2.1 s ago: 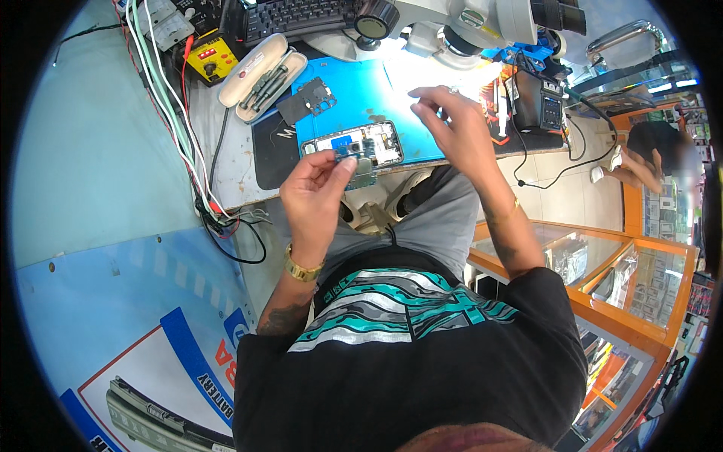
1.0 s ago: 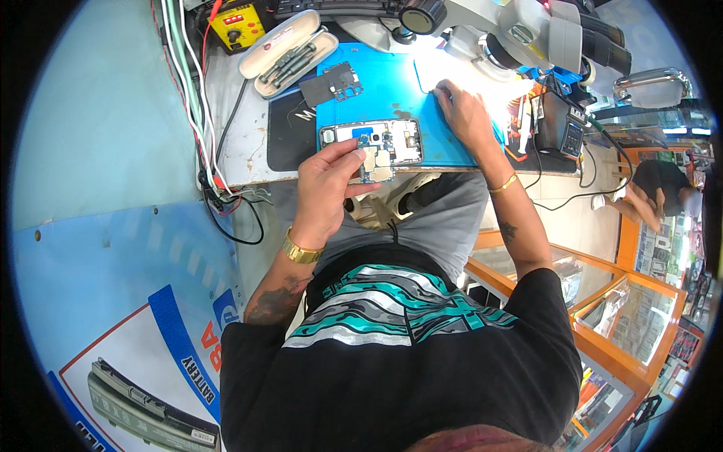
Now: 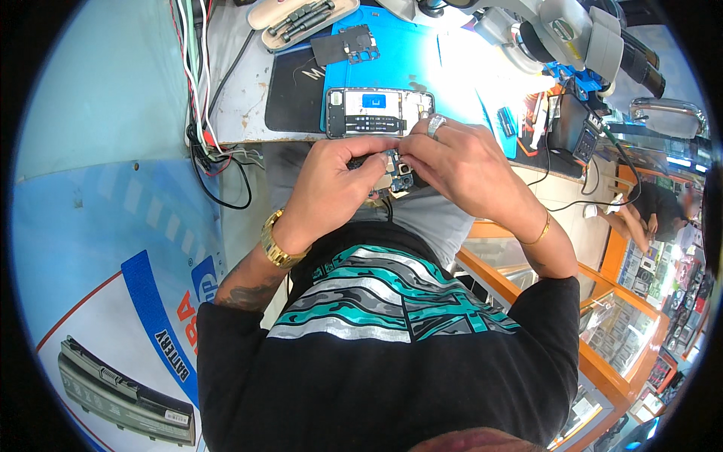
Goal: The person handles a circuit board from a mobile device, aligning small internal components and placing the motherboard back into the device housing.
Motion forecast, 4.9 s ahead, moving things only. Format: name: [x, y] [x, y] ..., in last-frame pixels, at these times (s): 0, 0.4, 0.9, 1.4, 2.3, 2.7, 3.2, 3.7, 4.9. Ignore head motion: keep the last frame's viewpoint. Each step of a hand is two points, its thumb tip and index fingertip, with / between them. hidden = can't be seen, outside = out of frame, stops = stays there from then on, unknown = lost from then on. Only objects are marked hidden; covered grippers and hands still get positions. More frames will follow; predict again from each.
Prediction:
blue phone motherboard: [390, 175] [390, 181] [389, 175] [392, 177] [393, 180] [386, 151] [401, 150] [423, 156] [438, 160]
left hand: [385, 157]/[395, 148] [390, 158]/[396, 148] [383, 160]/[390, 145] [384, 164]/[390, 149] [387, 166]/[377, 152] [372, 144]/[363, 126] [369, 133]/[374, 117] [391, 152]/[400, 132] [408, 169]/[411, 155]
right hand: [416, 165]/[411, 149] [415, 165]/[412, 151] [418, 148]/[410, 143] [408, 157]/[402, 160] [409, 156]/[402, 162] [376, 167]/[375, 144] [397, 146]/[390, 137] [415, 151]/[403, 142] [429, 163]/[418, 153]

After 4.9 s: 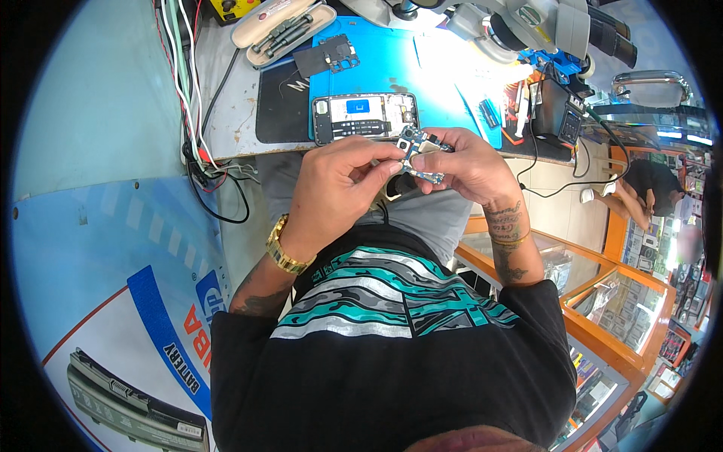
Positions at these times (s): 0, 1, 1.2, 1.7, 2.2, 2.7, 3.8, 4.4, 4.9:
blue phone motherboard: [423, 155] [419, 153] [419, 153] [419, 155] [420, 157] [426, 162] [417, 155] [409, 156] [407, 168]
left hand: [394, 166]/[396, 152] [388, 174]/[389, 162] [383, 174]/[393, 164] [381, 181]/[391, 169] [380, 184]/[394, 172] [392, 185]/[397, 177] [383, 163]/[392, 162] [378, 164]/[388, 166] [373, 162]/[383, 166]
right hand: [414, 159]/[403, 151] [414, 175]/[398, 152] [412, 180]/[398, 158] [410, 186]/[399, 165] [408, 185]/[397, 163] [416, 185]/[403, 172] [405, 177]/[398, 163] [400, 178]/[390, 165] [414, 168]/[411, 164]

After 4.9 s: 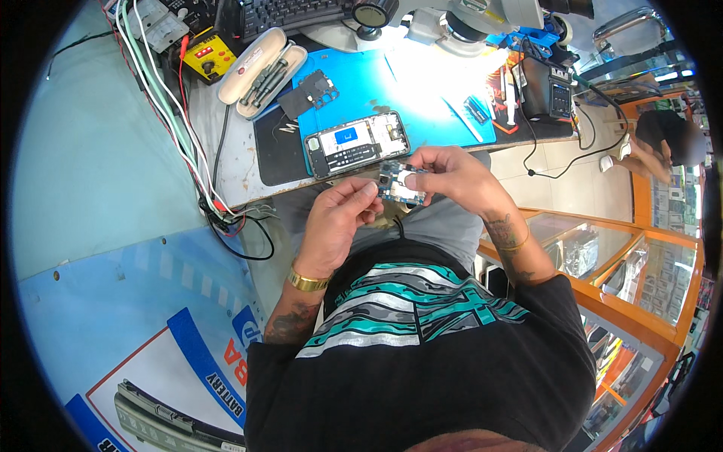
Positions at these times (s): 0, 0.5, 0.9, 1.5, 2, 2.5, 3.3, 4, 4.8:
blue phone motherboard: [401, 184] [446, 137] [418, 130] [404, 128] [400, 130] [398, 134] [395, 132] stops
left hand: [368, 186]/[379, 187] [378, 166]/[376, 145] [380, 165]/[387, 147] [383, 166]/[385, 156] [368, 171]/[361, 156] [366, 170]/[361, 155] [365, 170]/[360, 165] [362, 171]/[356, 145] [362, 170]/[355, 138]
right hand: [407, 183]/[405, 180] [449, 146]/[454, 127] [422, 142]/[422, 104] [412, 148]/[409, 105] [410, 150]/[400, 106] [410, 155]/[403, 109] [406, 157]/[403, 112] [406, 154]/[395, 107] [404, 155]/[395, 110]

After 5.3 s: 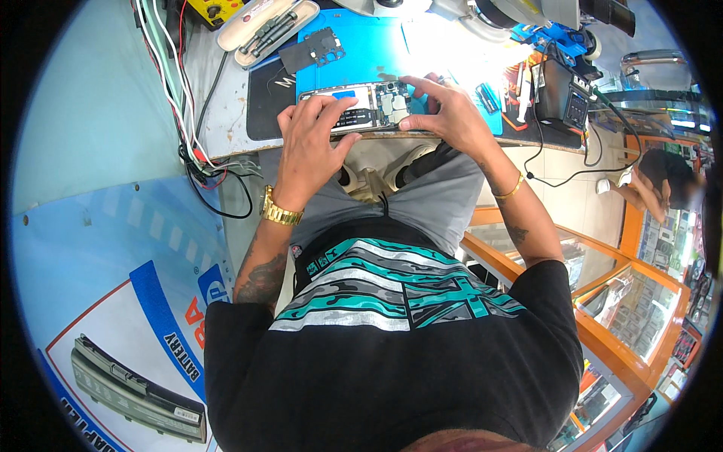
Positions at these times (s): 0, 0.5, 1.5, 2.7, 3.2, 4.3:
left hand: [355, 138]/[352, 101] [354, 138]/[351, 100] [354, 137]/[352, 101] [373, 137]/[376, 85] [378, 135]/[391, 75] [380, 132]/[385, 96]
right hand: [403, 129]/[402, 78] [400, 130]/[401, 79] [398, 132]/[399, 79] [412, 114]/[409, 106] [428, 103]/[425, 88] [404, 89]/[400, 85]

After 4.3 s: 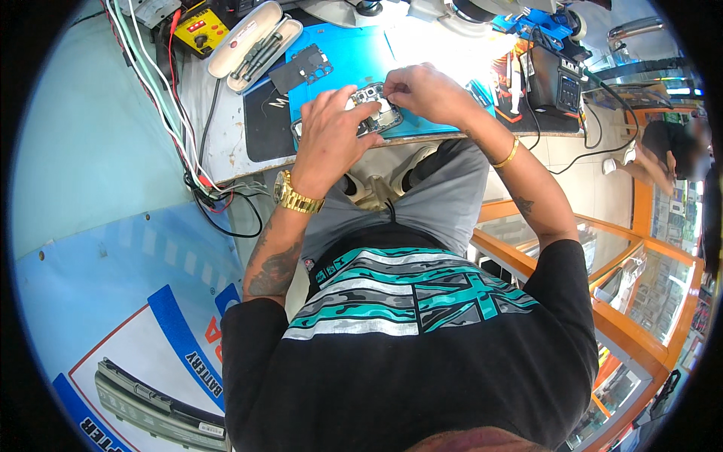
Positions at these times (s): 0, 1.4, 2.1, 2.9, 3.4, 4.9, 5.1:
left hand: [376, 140]/[377, 105] [380, 138]/[382, 108] [377, 140]/[383, 110] [389, 146]/[381, 119] [391, 144]/[382, 118] [412, 148]/[394, 106] [414, 149]/[393, 106]
right hand: [394, 96]/[390, 92] [401, 90]/[402, 87] [406, 121]/[399, 112] [401, 97]/[397, 93] [394, 99]/[389, 94] [410, 105]/[390, 94] [411, 107]/[391, 96]

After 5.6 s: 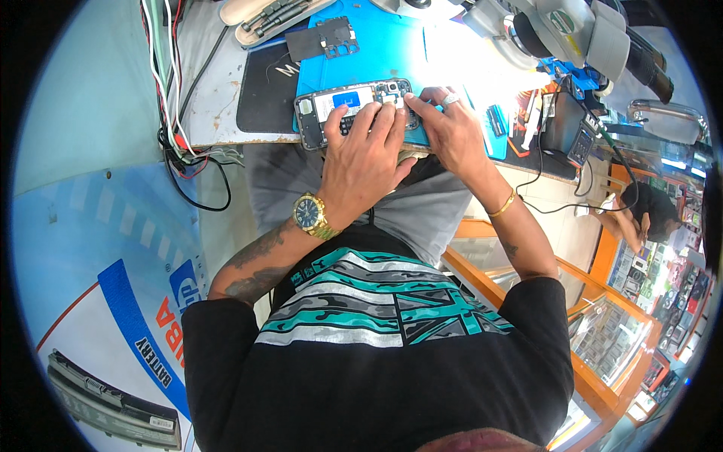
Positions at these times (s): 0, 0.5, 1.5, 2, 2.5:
gray stereo microscope: [567, 27] [567, 27] [567, 27] [563, 32] outside
left hand: [410, 161]/[402, 117] [375, 148]/[366, 101] [336, 140]/[356, 67] [341, 128]/[355, 62] [290, 80]/[290, 65]
right hand: [424, 116]/[410, 97] [426, 116]/[409, 97] [421, 125]/[405, 110] [568, 63]/[581, 59] [584, 60]/[584, 53]

